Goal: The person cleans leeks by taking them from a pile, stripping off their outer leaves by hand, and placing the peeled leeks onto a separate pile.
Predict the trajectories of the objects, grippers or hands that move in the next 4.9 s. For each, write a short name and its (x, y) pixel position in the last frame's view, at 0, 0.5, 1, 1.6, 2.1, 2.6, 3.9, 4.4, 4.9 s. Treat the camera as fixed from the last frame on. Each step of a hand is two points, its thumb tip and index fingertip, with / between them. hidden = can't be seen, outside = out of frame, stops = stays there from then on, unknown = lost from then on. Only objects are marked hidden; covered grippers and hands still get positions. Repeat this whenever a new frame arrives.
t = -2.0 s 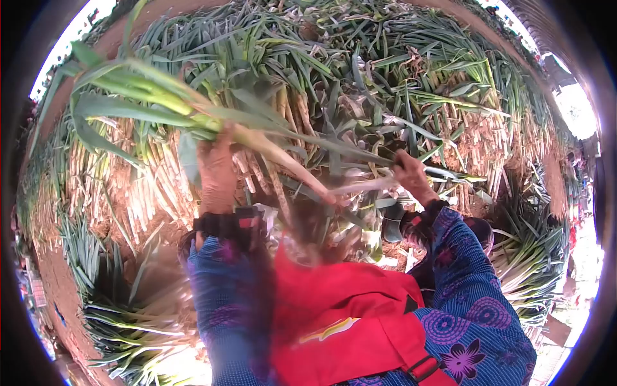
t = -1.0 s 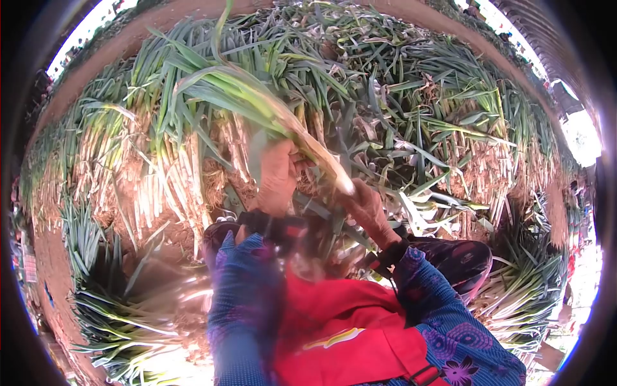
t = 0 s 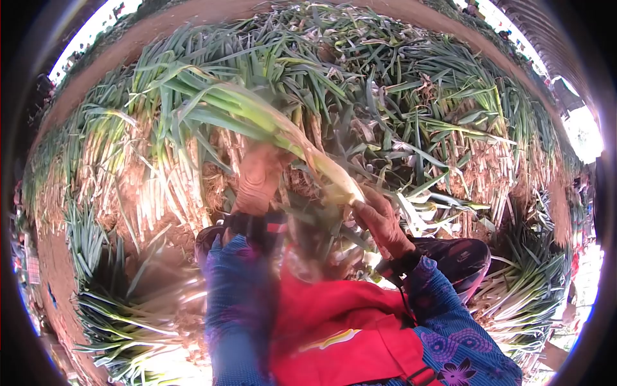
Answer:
leek with long white stalk: (289, 137) (318, 155) (317, 162) (273, 137) (221, 149) (261, 143) (201, 183) (189, 182) (323, 162)
long green outer leek leaf: hidden hidden hidden (389, 137) (429, 186) hidden hidden hidden hidden
left hand: (274, 140)/(280, 130) (314, 152)/(311, 135) (317, 159)/(315, 145) (255, 128)/(268, 125) (191, 132)/(208, 128) (234, 114)/(270, 114) (136, 160)/(157, 149) (136, 164)/(154, 160) (304, 147)/(320, 140)
right hand: (359, 204)/(350, 188) (327, 164)/(330, 150) (320, 169)/(317, 158) (357, 154)/(348, 152) (427, 199)/(432, 197) (305, 187)/(290, 186) (376, 184)/(358, 193) (431, 180)/(426, 184) (385, 159)/(375, 152)

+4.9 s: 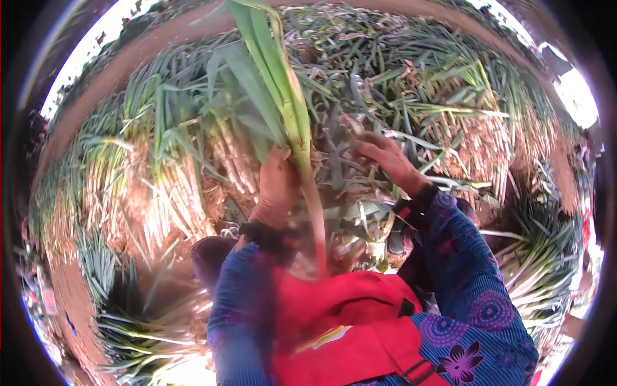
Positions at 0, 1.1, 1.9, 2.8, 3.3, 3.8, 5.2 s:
leek with long white stalk: (302, 159) (389, 176) (386, 165) (365, 166) (331, 177) (378, 166) (413, 156)
left hand: (282, 149)/(296, 140) (378, 161)/(385, 161) (385, 136)/(382, 130) (354, 134)/(349, 130) (322, 140)/(322, 142) (379, 148)/(372, 140) (392, 159)/(392, 159)
right hand: (361, 148)/(353, 143) (403, 165)/(398, 155) (393, 155)/(386, 146) (377, 161)/(383, 154) (386, 183)/(392, 172) (392, 143)/(373, 142) (438, 124)/(425, 123)

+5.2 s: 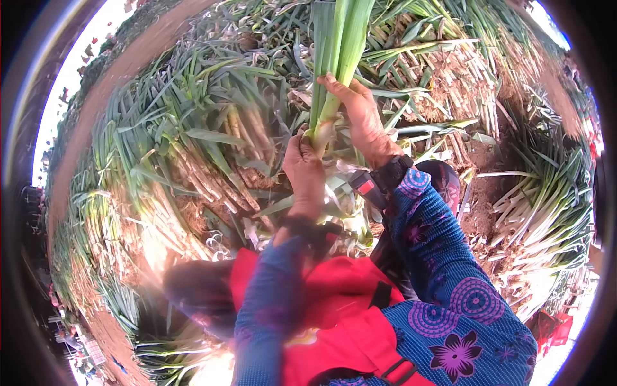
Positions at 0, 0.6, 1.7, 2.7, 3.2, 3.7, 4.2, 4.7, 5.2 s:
leek with long white stalk: (323, 125) (338, 125) (420, 107) (418, 109) (410, 122) (405, 112) (387, 89) (381, 89) (378, 101)
pale strip of leek skin: hidden hidden hidden hidden (218, 203) (196, 179) (264, 175) stops
left hand: (303, 136)/(307, 135) (285, 156)/(292, 152) (256, 126)/(256, 121) (363, 169)/(356, 161) (164, 204)/(165, 202) (170, 162)/(162, 153) (337, 158)/(332, 141) (334, 152)/(328, 140) (343, 168)/(336, 162)
right hand: (333, 77)/(323, 80) (369, 65)/(336, 72) (443, 61)/(431, 64) (436, 71)/(433, 75) (456, 84)/(451, 86) (448, 85)/(442, 86) (420, 55)/(410, 56) (404, 49)/(390, 54) (395, 53)/(385, 58)

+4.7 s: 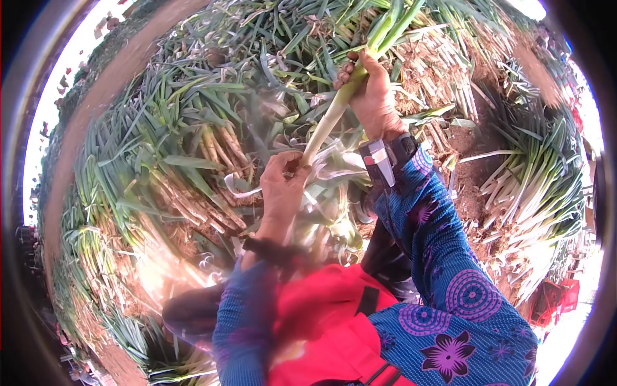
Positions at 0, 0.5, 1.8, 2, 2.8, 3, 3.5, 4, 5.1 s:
leek with long white stalk: (345, 95) (344, 107) (376, 113) (373, 109) (376, 101) (374, 104) (369, 109) (367, 120) (363, 125)
left hand: (306, 167)/(299, 155) (319, 180)/(311, 175) (162, 241)/(160, 235) (227, 204)/(215, 185) (307, 202)/(306, 188) (313, 205)/(306, 194) (316, 211)/(306, 201) (262, 202)/(257, 196) (260, 226)/(256, 207)
right hand: (366, 49)/(352, 57) (356, 55)/(346, 61) (436, 63)/(431, 70) (423, 61)/(418, 65) (406, 50)/(391, 47) (402, 49)/(390, 49) (396, 49)/(385, 52) (401, 58)/(395, 65) (420, 51)/(407, 57)

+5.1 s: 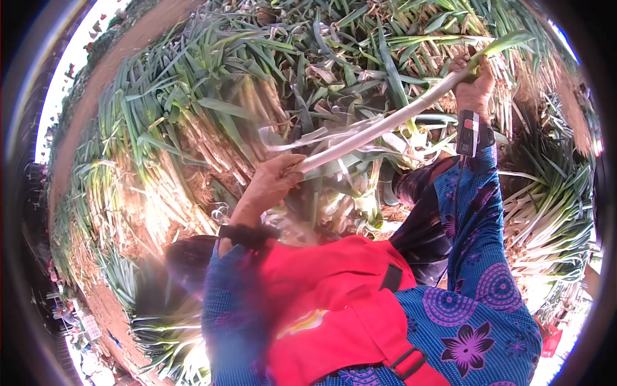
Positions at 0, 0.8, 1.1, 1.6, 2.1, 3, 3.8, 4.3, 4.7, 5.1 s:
leek with long white stalk: (424, 101) (433, 102) (428, 101) (424, 110) (425, 88) (407, 98) (404, 97) (406, 89) (394, 73) (341, 76)
left hand: (300, 176)/(298, 156) (322, 204)/(312, 192) (315, 190)/(305, 184) (247, 159)/(239, 148) (287, 172)/(288, 164) (322, 196)/(313, 188) (312, 182)/(312, 177) (248, 174)/(252, 174) (281, 175)/(284, 169) (272, 233)/(281, 220)
right hand: (483, 54)/(471, 55) (490, 53)/(469, 37) (482, 52)/(469, 46) (472, 64)/(463, 70) (481, 54)/(465, 44) (468, 59)/(459, 61) (463, 60)/(455, 63) (452, 70)/(452, 68) (430, 47)/(410, 41) (365, 40)/(335, 31)

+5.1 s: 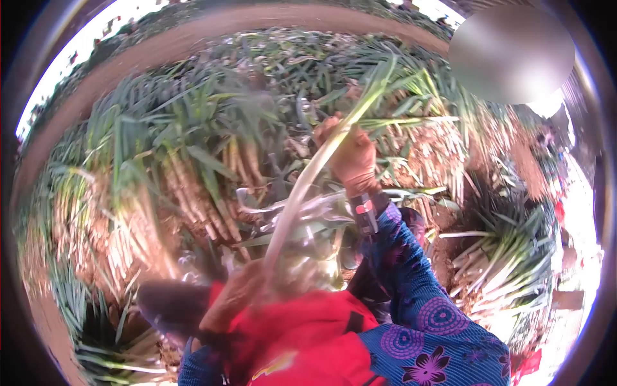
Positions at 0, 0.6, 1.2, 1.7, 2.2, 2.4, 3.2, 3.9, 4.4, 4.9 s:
leek with long white stalk: (326, 152) (71, 218) outside hidden hidden hidden hidden hidden hidden hidden
leek with broad green leaves: hidden hidden hidden hidden (202, 197) (202, 197) (214, 189) (225, 196) (227, 188) (245, 195)
left hand: (264, 273)/(269, 265) (152, 341)/(159, 335) (161, 381)/(168, 377) (90, 286)/(88, 278) (165, 186)/(173, 185) (157, 179)/(163, 176) (169, 183)/(172, 184) (231, 174)/(246, 167) (237, 167)/(240, 162) (257, 176)/(255, 168)

